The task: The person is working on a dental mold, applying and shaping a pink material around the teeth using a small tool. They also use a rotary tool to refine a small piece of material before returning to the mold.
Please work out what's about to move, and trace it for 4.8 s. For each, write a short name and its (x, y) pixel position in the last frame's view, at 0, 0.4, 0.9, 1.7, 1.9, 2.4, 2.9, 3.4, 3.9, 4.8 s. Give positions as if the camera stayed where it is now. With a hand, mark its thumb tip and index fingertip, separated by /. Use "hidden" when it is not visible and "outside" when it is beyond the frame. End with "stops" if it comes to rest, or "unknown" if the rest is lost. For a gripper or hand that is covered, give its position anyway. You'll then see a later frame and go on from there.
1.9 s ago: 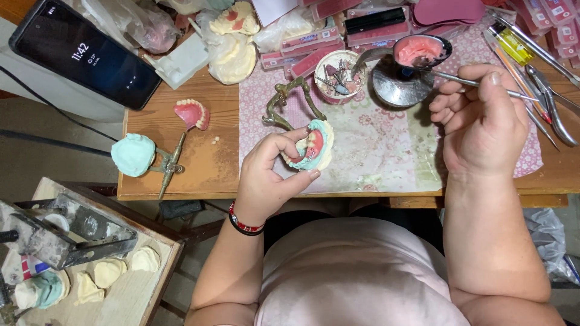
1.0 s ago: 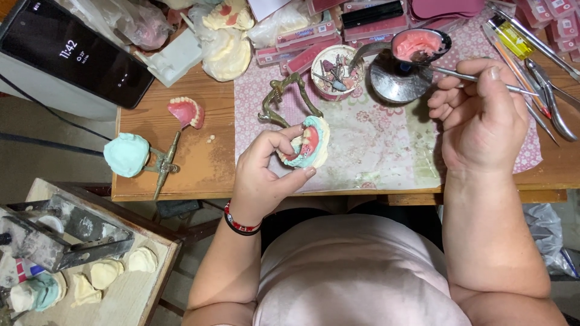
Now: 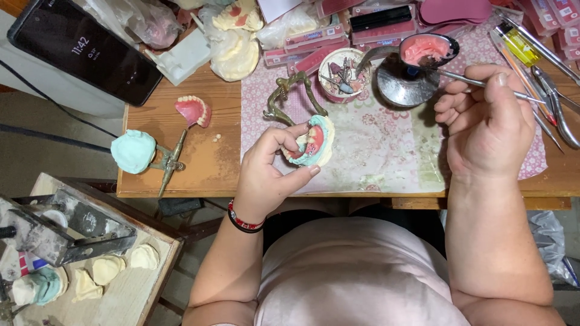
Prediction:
slim metal wax spatula: (482, 84) (482, 84) (527, 83) (461, 91) (488, 119) outside outside (476, 80) (478, 83) (478, 87)
left hand: (315, 168)/(293, 155) (315, 168)/(293, 155) (314, 169)/(291, 155) (312, 166)/(291, 150) (312, 165)/(290, 150) (313, 164)/(292, 149) (316, 164)/(293, 147) (316, 165)/(293, 149) (315, 167)/(293, 155) (315, 168)/(296, 143)
right hand: (492, 79)/(471, 75) (491, 79)/(471, 75) (548, 78)/(528, 80) (469, 111)/(445, 81) (486, 141)/(475, 118) outside outside (465, 74)/(465, 71) (480, 87)/(478, 77) (485, 84)/(473, 80)

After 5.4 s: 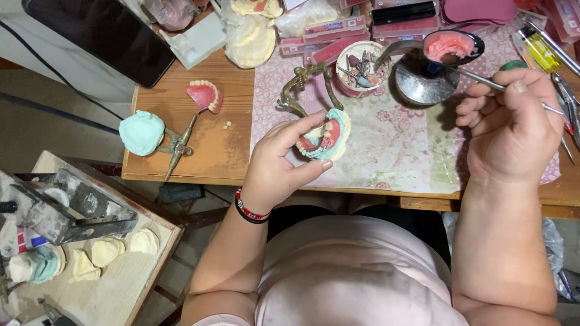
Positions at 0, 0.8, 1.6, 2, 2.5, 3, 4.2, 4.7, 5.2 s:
slim metal wax spatula: (502, 88) (502, 89) (502, 89) (501, 89) (501, 90) (521, 93) (516, 83) stops
right hand: (508, 91)/(501, 79) (508, 91)/(501, 80) (509, 91)/(501, 81) (508, 92)/(501, 82) (508, 91)/(499, 82) (531, 94)/(524, 89) (529, 84)/(525, 80) (527, 86)/(521, 81) (525, 87)/(523, 82)

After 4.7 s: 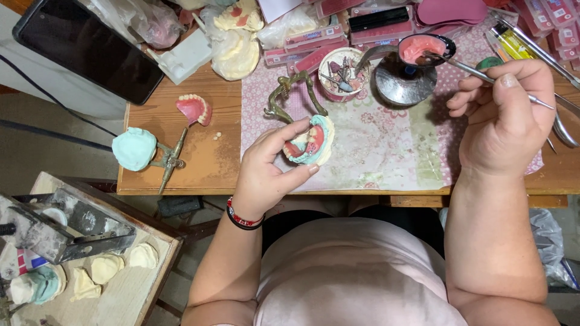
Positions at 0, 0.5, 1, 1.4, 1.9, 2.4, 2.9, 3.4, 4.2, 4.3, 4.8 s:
slim metal wax spatula: (488, 80) (488, 80) (488, 79) (484, 79) (492, 76) (490, 79) (496, 90) (380, 150) (459, 110) (496, 77) (491, 73)
right hand: (500, 80)/(494, 76) (499, 81)/(496, 76) (500, 82)/(496, 76) (496, 80)/(490, 76) (514, 70)/(503, 71) (504, 75)/(496, 73) (510, 84)/(498, 87) (395, 153)/(388, 146) (471, 112)/(465, 110) (521, 77)/(507, 72) (509, 69)/(497, 68)

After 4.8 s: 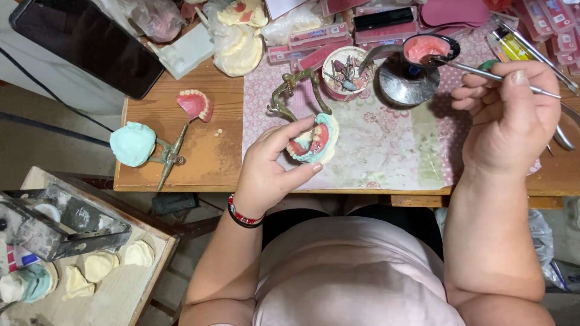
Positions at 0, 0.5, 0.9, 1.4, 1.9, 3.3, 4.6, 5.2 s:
slim metal wax spatula: (494, 76) (402, 139) (382, 156) (434, 129) (499, 74) (380, 164) (385, 156) (486, 100)
right hand: (512, 72)/(500, 71) (424, 139)/(410, 135) (396, 164)/(389, 154) (447, 136)/(438, 128) (519, 68)/(504, 68) (392, 172)/(385, 163) (397, 164)/(391, 156) (514, 102)/(486, 90)

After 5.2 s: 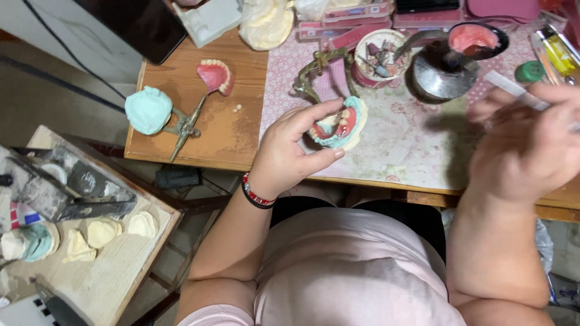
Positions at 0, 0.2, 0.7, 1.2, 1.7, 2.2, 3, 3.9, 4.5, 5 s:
slim metal wax spatula: (533, 100) (567, 75) (549, 78) (406, 156) (399, 162) (400, 162) (455, 140) (511, 112) (408, 150) (412, 152)
right hand: (565, 104)/(534, 89) outside/(572, 70) outside/(564, 73) (423, 164)/(413, 156) (416, 173)/(407, 165) (416, 174)/(407, 166) (481, 149)/(466, 137) (548, 109)/(517, 104) (428, 155)/(416, 149) (429, 159)/(418, 149)

